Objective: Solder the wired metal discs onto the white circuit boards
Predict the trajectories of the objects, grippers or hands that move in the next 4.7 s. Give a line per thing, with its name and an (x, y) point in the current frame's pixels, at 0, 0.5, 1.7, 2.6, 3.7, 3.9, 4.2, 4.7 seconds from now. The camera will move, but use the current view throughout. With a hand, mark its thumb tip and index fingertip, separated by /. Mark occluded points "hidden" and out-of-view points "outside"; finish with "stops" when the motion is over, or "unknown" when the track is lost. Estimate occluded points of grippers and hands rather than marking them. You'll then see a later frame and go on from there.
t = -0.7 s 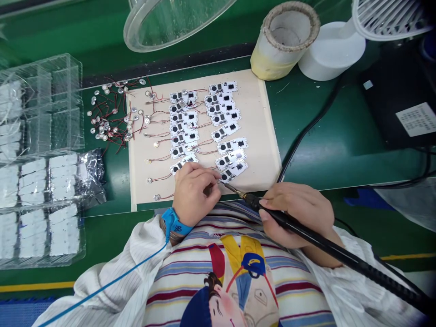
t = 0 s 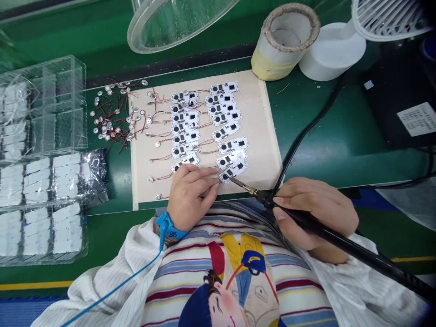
black soldering iron: (319, 229) (320, 226) (309, 230) (312, 239) (308, 239) (311, 238) stops
right hand: (276, 206)/(279, 210) (284, 205)/(282, 210) (263, 205)/(266, 211) (267, 210)/(269, 216) (266, 209)/(265, 215) (268, 209)/(268, 214) (268, 211)/(271, 214) (270, 213)/(272, 216)

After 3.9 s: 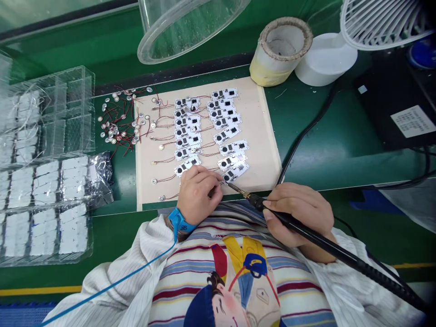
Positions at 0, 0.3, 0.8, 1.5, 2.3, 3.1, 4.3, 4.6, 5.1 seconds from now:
black soldering iron: (310, 234) (312, 234) (313, 235) (317, 234) (406, 126) (365, 151) (313, 235) (309, 236) (307, 240)
left hand: (218, 184)/(220, 190) (219, 185)/(221, 188) (219, 184)/(217, 183) (217, 184)/(219, 183) (211, 182)/(211, 185) (205, 180)/(208, 179) (221, 184)/(222, 187) stops
right hand: (269, 208)/(268, 212) (268, 209)/(271, 212) (271, 211)/(272, 214) (271, 210)/(274, 215) (378, 97)/(392, 94) (322, 125)/(331, 118) (269, 209)/(271, 211) (265, 209)/(267, 213) (262, 211)/(265, 215)

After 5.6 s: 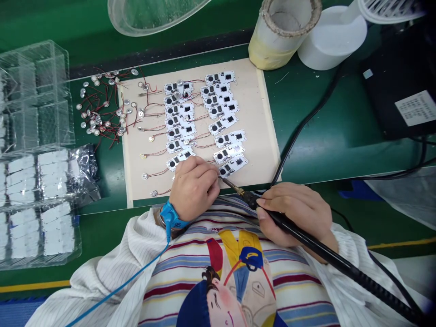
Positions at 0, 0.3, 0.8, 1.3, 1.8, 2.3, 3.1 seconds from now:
black soldering iron: (307, 239) (306, 239) (312, 227) (313, 225) (312, 225) (301, 247) (308, 238)
right hand: (259, 205)/(264, 213) (259, 205)/(264, 213) (265, 201)/(267, 205) (266, 198)/(268, 201) (266, 199)/(268, 203) (257, 209)/(262, 221) (264, 207)/(268, 215)

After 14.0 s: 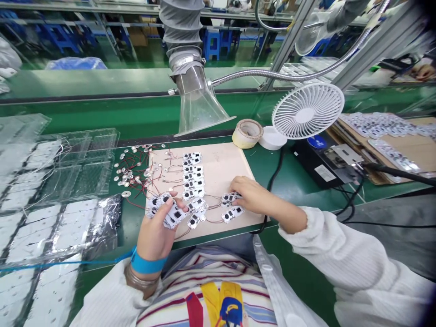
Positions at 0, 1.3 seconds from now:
white circuit board: (168, 209) (110, 154)
left hand: (175, 199)/(174, 195) (88, 151)/(90, 150)

